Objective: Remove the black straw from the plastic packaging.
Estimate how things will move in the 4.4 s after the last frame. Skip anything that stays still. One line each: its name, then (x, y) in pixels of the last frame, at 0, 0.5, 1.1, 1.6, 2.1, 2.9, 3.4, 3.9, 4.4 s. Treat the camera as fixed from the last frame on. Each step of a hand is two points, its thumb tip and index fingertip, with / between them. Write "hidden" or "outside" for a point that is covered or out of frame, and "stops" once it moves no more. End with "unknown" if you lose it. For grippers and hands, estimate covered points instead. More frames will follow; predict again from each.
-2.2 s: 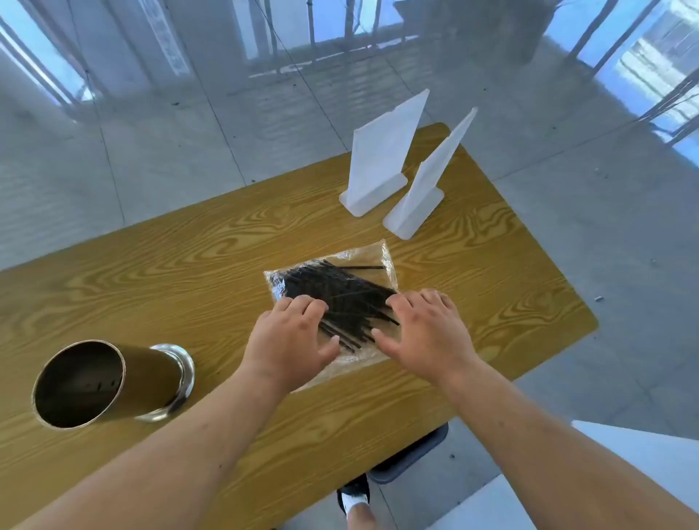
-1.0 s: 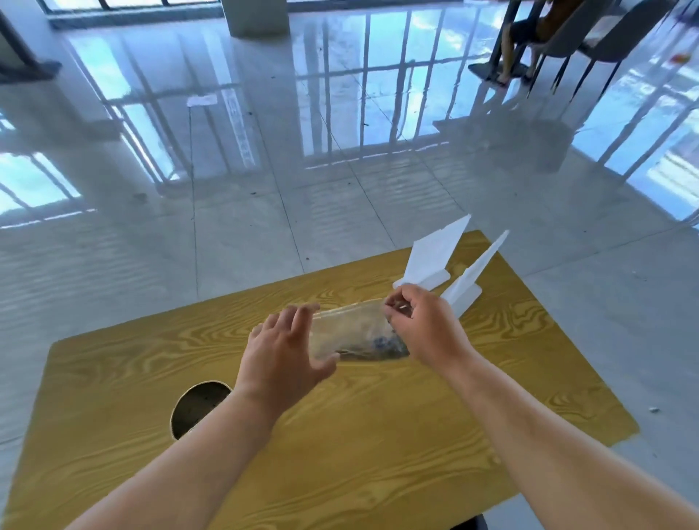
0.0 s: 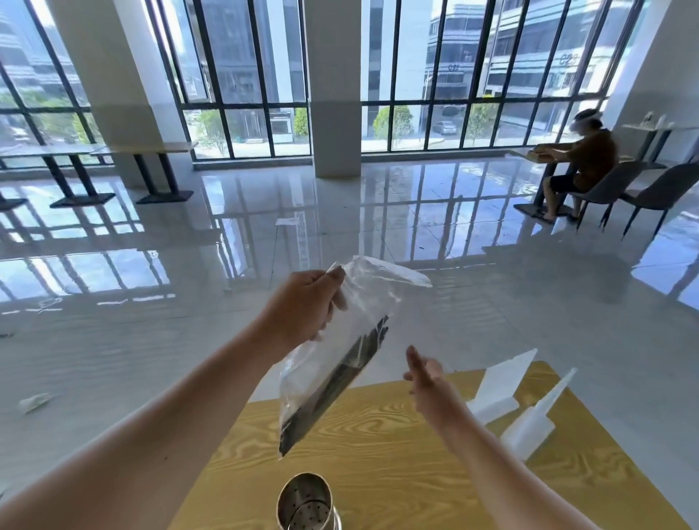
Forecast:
clear plastic bag: (341, 339) (323, 328) (344, 344) (364, 360) (379, 356) (388, 355) (396, 353) (383, 341) (375, 349)
bunch of black straws: (333, 385) (377, 374) (423, 379) (439, 387) (458, 390) (466, 388) (466, 381) (456, 371) (409, 406)
left hand: (334, 269)/(339, 308) (275, 269)/(282, 286) (261, 321)/(267, 318) (286, 304)/(267, 291) (291, 330)/(268, 307) (316, 322)/(303, 328) (318, 288)/(321, 295) (297, 294)/(300, 302) (292, 314)/(283, 325)
right hand: (410, 346)/(409, 357) (374, 337)/(352, 347) (411, 354)/(404, 344) (433, 359)/(426, 347) (446, 362)/(440, 345) (451, 361)/(444, 344) (457, 349)/(453, 335) (473, 303)/(452, 314) (481, 289)/(463, 303)

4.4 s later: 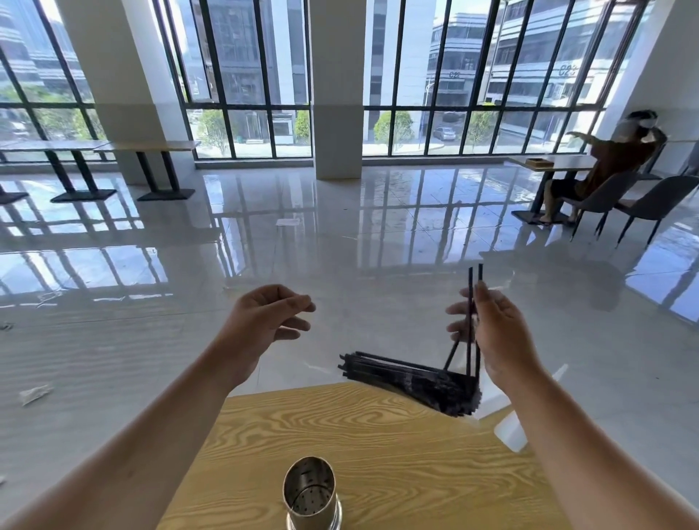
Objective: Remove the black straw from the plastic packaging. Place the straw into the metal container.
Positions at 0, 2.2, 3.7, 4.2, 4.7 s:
clear plastic bag: (382, 333) (382, 325) (402, 409) (386, 421) (364, 423)
bunch of black straws: (413, 385) (388, 361) (433, 449) (428, 463) (380, 469)
left hand: (310, 298)/(302, 308) (389, 299)/(394, 294) (323, 393)/(326, 395) (304, 433)/(308, 435) (287, 454)/(290, 453)
right hand: (480, 282)/(462, 295) (463, 267)/(425, 265) (494, 355)/(464, 355) (458, 358)/(435, 364) (414, 352)/(399, 360)

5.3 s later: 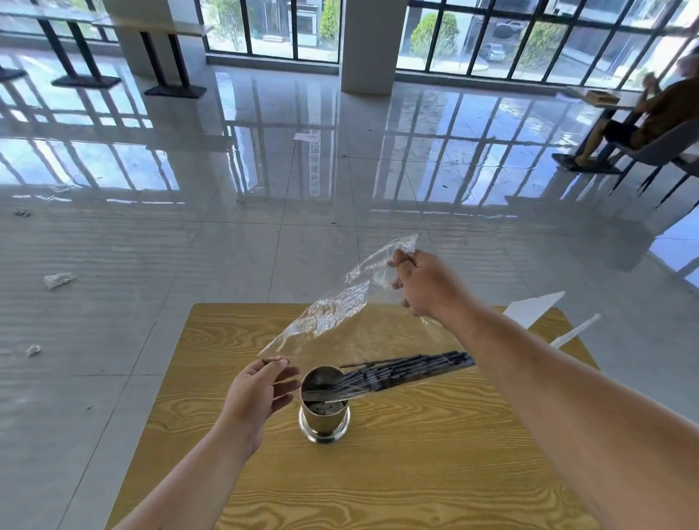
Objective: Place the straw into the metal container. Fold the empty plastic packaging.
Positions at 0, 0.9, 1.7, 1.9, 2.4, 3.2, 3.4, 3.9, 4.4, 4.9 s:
clear plastic bag: (371, 328) (358, 312) (415, 243) (397, 218) (347, 236) (387, 279) (390, 273) (413, 297) (463, 355) (469, 382)
bunch of black straws: (391, 375) (328, 388) stops
left hand: (283, 364)/(288, 362) (291, 361)/(294, 362) (354, 320)/(327, 317) (363, 298)/(350, 294) (302, 243)/(309, 238) (352, 216)/(354, 213) (318, 224)/(331, 222) (334, 247)/(351, 246) (411, 297)/(407, 305) (421, 339)/(420, 334)
right hand: (395, 247)/(389, 268) (373, 213)/(382, 236) (553, 186)/(518, 194) (526, 223)/(494, 218) (475, 248)/(474, 259) (434, 262)/(401, 282) (456, 264)/(450, 252) (497, 280)/(500, 271) (530, 309)/(515, 327) (536, 369)/(533, 363)

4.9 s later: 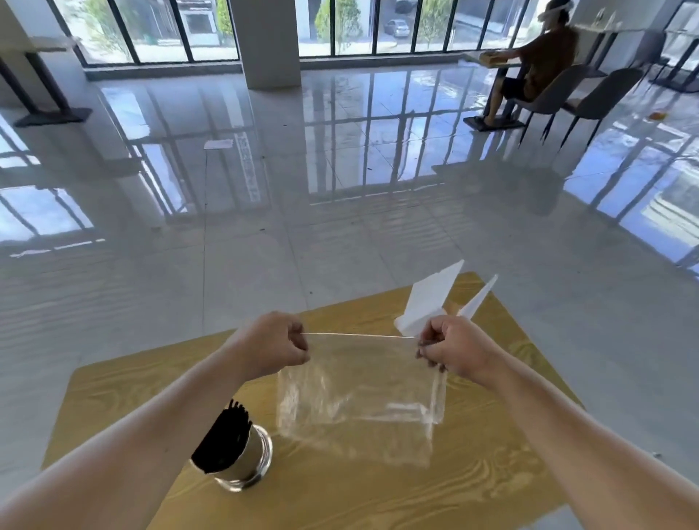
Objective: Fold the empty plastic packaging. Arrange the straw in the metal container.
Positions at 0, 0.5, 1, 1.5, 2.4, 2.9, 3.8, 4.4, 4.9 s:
clear plastic bag: (360, 391) (364, 351) (365, 400) (358, 404) (359, 405) (359, 405) (348, 425) (315, 449) (315, 449)
left hand: (304, 358)/(301, 353) (297, 399)/(312, 386) (356, 431)/(334, 408) (362, 399)/(346, 374) (359, 401)/(344, 377) (360, 403)/(345, 377) (343, 462)/(328, 434) (303, 421)/(299, 388) (219, 446)/(227, 393)
right hand: (428, 356)/(423, 352) (431, 374)/(426, 365) (394, 427)/(395, 407) (363, 395)/(363, 368) (365, 399)/(362, 373) (365, 397)/(362, 369) (366, 472)/(357, 433) (314, 419)/(315, 393) (234, 443)/(246, 406)

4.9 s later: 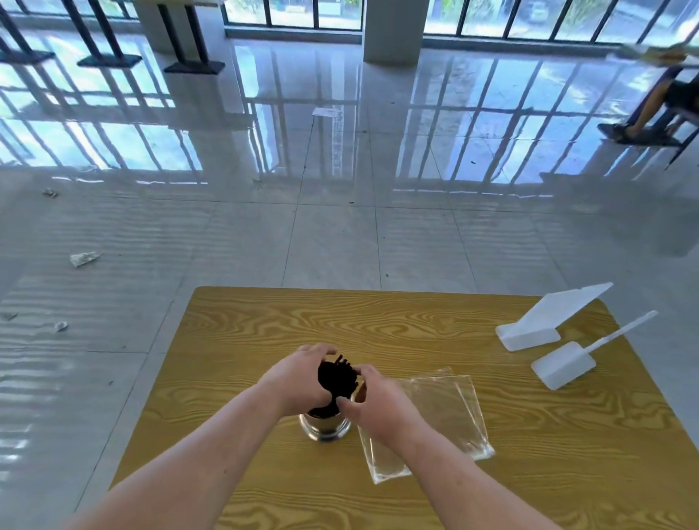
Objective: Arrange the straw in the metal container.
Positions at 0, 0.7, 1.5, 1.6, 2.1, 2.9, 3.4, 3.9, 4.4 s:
bunch of black straws: (335, 380) (323, 390) (303, 299) (323, 314) (351, 341) (326, 383) (316, 380) (326, 316) (329, 379)
left hand: (326, 396)/(336, 348) (316, 363)/(319, 365) (252, 292)/(253, 290) (271, 312)/(274, 310) (307, 371)/(308, 371) (332, 409)/(327, 403) (302, 353)/(298, 356) (286, 315)/(289, 317) (305, 378)/(299, 352)
right hand: (339, 397)/(350, 366) (341, 376)/(340, 373) (329, 353)/(329, 344) (327, 321)/(324, 325) (352, 322)/(357, 334) (346, 368)/(349, 373) (356, 357)/(351, 364) (334, 315)/(328, 320) (325, 359)/(332, 370)

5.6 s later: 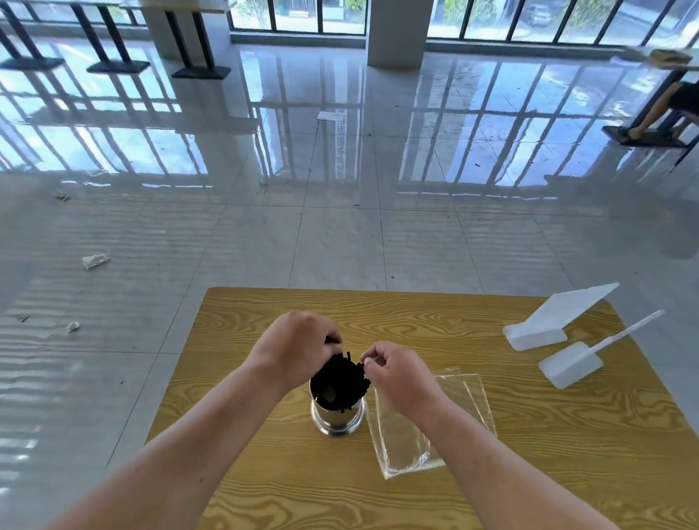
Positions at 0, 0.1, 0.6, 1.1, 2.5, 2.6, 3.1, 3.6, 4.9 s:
bunch of black straws: (337, 377) (336, 373) (317, 294) (369, 305) (346, 383) (345, 383) (338, 372) (330, 309) (363, 344)
left hand: (339, 343)/(339, 342) (332, 331)/(332, 329) (298, 270)/(298, 262) (316, 309)/(316, 308) (339, 368)/(341, 367) (339, 367)/(340, 366) (329, 342)/(331, 344) (312, 295)/(312, 285) (315, 360)/(320, 360)
right hand: (369, 362)/(361, 367) (373, 360)/(364, 366) (389, 354)/(377, 363) (379, 272)/(361, 287) (361, 369)/(355, 368) (362, 370)/(356, 369) (369, 364)/(363, 364) (388, 354)/(378, 362) (362, 309)/(357, 328)

